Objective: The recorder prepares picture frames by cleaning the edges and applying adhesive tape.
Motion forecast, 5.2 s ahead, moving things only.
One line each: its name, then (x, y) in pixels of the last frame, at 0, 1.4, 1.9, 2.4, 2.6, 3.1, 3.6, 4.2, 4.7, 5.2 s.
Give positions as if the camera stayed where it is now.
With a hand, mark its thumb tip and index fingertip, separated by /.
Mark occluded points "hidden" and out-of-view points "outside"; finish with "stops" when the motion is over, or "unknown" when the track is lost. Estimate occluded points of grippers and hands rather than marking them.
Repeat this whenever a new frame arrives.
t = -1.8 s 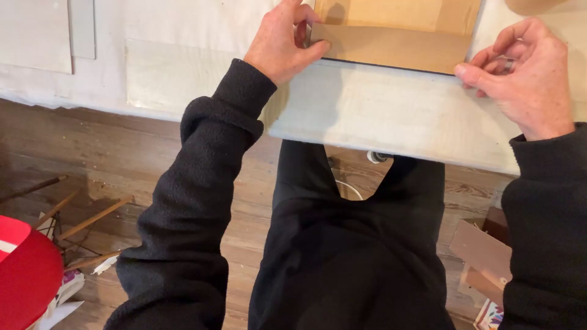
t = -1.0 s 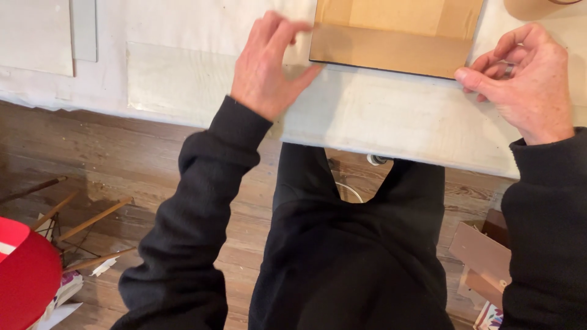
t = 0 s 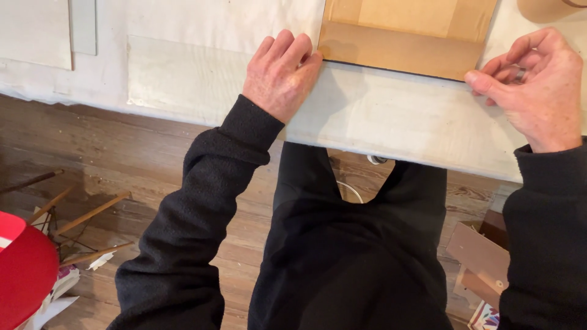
yellow cloth: hidden outside outside outside outside outside outside outside outside (478, 96)
left hand: (308, 64)/(311, 58) (327, 92)/(334, 57) (314, 171)/(318, 170) (287, 121)/(302, 109) (302, 123)/(309, 111) (381, 213)/(387, 205) (459, 294)/(473, 266) (513, 270)/(536, 219) (361, 180)/(358, 206) (327, 113)/(315, 84)
right hand: (481, 70)/(510, 60) (355, 105)/(354, 81) (473, 207)/(462, 194) (456, 158)/(453, 145) (452, 154)/(448, 143) (418, 231)/(413, 218) (517, 229)/(483, 198) (489, 282)/(513, 218) outside (488, 124)/(476, 96)

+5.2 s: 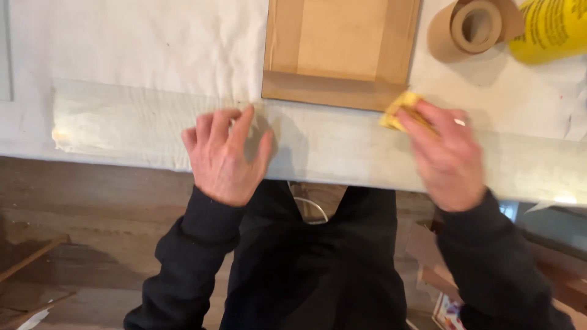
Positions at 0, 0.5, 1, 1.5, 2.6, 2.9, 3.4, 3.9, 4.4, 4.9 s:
yellow cloth: (403, 110) (370, 100) (275, 93) (282, 100) (332, 83) (381, 85) (283, 60) (424, 78) (403, 96) (404, 92)
left hand: (267, 136)/(251, 109) (270, 123)/(247, 98) (243, 134)/(228, 106) (256, 130)/(244, 108) (267, 100)/(265, 92) (264, 102)/(261, 94) (268, 114)/(257, 87) (280, 118)/(264, 91) stops
right hand: (415, 135)/(400, 111) (374, 124)/(362, 105) (296, 123)/(272, 96) (300, 123)/(276, 103) (346, 113)/(327, 89) (396, 117)/(374, 90) (285, 92)/(263, 65) (440, 112)/(417, 79) (422, 117)/(403, 93) (412, 121)/(386, 100)

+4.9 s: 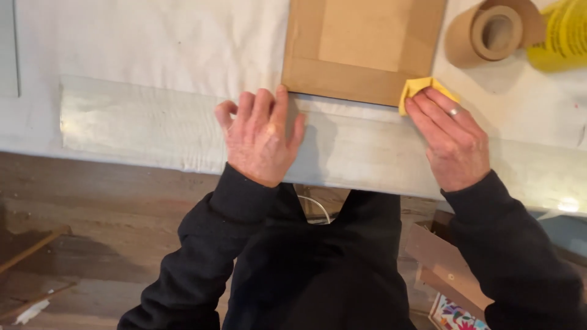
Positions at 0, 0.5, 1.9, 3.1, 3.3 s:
yellow cloth: (423, 93) (451, 94) (251, 61) (266, 57) (347, 62)
left hand: (295, 118)/(278, 87) (295, 119)/(278, 88) (308, 159)/(294, 134) (290, 125)/(265, 88) (293, 121)/(272, 91)
right hand: (430, 123)/(405, 100) (466, 125)/(438, 104) (280, 91)/(257, 77) (289, 94)/(268, 72) (358, 100)/(338, 77)

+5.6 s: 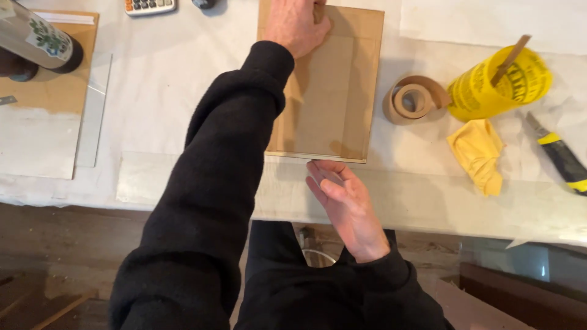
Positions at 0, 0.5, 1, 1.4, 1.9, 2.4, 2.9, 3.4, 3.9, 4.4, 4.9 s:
picture frame with brown backing: (321, 84) (328, 90) (324, 87) (313, 108) stops
roll of brown paper tape: (410, 101) (410, 101) (410, 101) (410, 101) (425, 90) (349, 146) (312, 148) (313, 144) (324, 147) stops
left hand: (324, 12)/(316, 8) (331, 33)/(323, 37) (332, 33)/(319, 38) (346, 95)/(345, 67) (423, 111)/(422, 59) (340, 145)/(324, 117) (243, 141)/(241, 132) (250, 153)/(242, 138) (257, 160)/(253, 149) stops
right hand: (330, 182)/(321, 163) (328, 173)/(327, 152) (334, 173)/(327, 152) (344, 245)/(344, 232) (366, 242)/(363, 232) (335, 165)/(357, 138) (306, 169)/(311, 129) (312, 160)/(314, 120) (328, 162)/(323, 121) stops

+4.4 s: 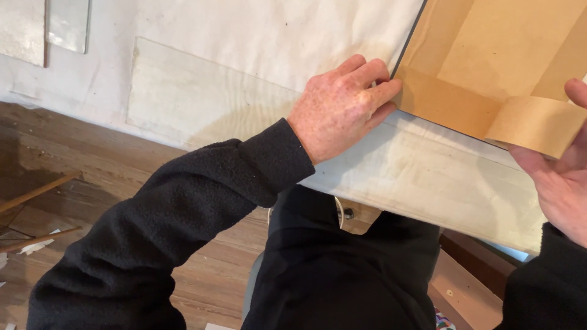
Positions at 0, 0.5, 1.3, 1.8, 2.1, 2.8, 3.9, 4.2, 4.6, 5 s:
roll of brown paper tape: (536, 126) (538, 126) (541, 127) (549, 130) (555, 130) outside outside outside outside outside
left hand: (389, 107)/(388, 90) (383, 104)/(390, 86) (385, 109)/(394, 83) (381, 102)/(393, 82) (376, 103)/(396, 83) (395, 106)/(401, 92) (380, 104)/(388, 91) (381, 103)/(387, 92) (384, 105)/(388, 94) (389, 106)/(392, 94)
right hand: (512, 145)/(556, 87) (511, 146)/(559, 85) (511, 148)/(564, 85) (517, 149)/(572, 86) (522, 149)/(575, 88) (573, 181)/outside (556, 185)/outside (558, 185)/outside (548, 182)/outside (545, 186)/outside

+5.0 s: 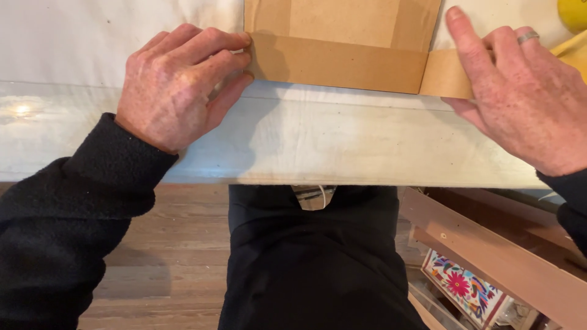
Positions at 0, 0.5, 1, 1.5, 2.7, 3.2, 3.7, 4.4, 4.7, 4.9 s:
roll of brown paper tape: (450, 74) (450, 80) (436, 83) (421, 82) (567, 70) (521, 50) outside stops
left hand: (246, 76)/(239, 62) (246, 80)/(238, 70) (248, 80)/(237, 69) (240, 79)/(228, 73) (387, 80)/(406, 36) (423, 157)/(431, 107) (445, 156)/(452, 107) (461, 126)/(449, 112) (473, 115)/(465, 96) (474, 110)/(464, 97)
right hand: (451, 107)/(455, 19) (444, 106)/(448, 30) (444, 109)/(442, 37) (440, 110)/(442, 39) (502, 79)/(531, 40) (486, 42)/(506, 3) (468, 171)/(492, 135) (481, 129)/(481, 116) (493, 116)/(493, 105) (491, 115)/(492, 104)

